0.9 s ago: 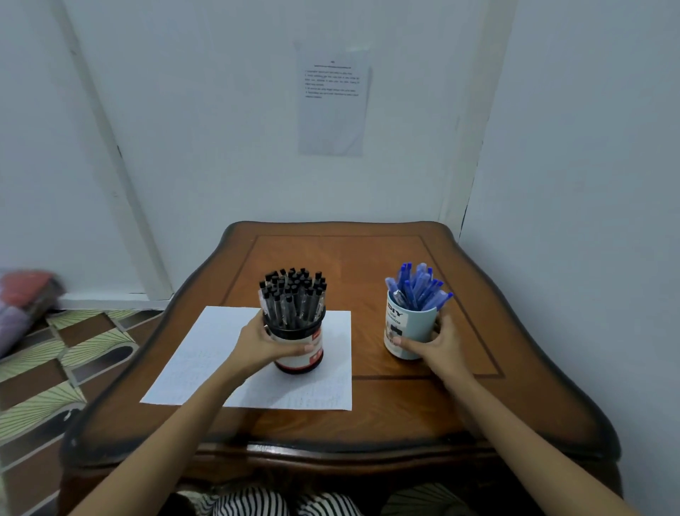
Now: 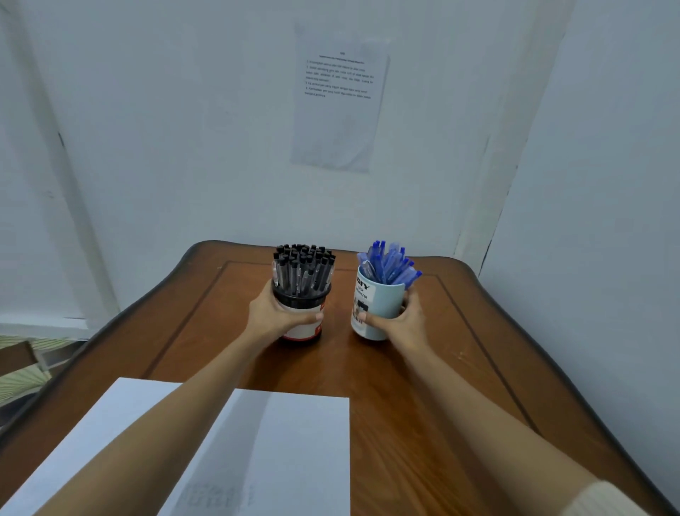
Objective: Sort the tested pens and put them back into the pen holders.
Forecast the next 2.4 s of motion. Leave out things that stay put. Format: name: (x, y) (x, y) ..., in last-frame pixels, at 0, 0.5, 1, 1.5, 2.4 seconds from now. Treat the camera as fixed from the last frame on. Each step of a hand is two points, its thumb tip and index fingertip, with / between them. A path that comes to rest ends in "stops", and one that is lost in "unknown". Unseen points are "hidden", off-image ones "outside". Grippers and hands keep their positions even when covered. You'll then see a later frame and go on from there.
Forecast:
white sheet of paper: (202, 468) (202, 468) (203, 473) outside (333, 448)
left hand: (322, 314)/(290, 278) (319, 337)/(280, 302) (265, 460)/(236, 417) outside/(316, 484) (319, 455)/(318, 407)
right hand: (357, 315)/(391, 282) (378, 354)/(418, 317) (375, 472)/(332, 438) outside/(388, 495) (391, 472)/(391, 423)

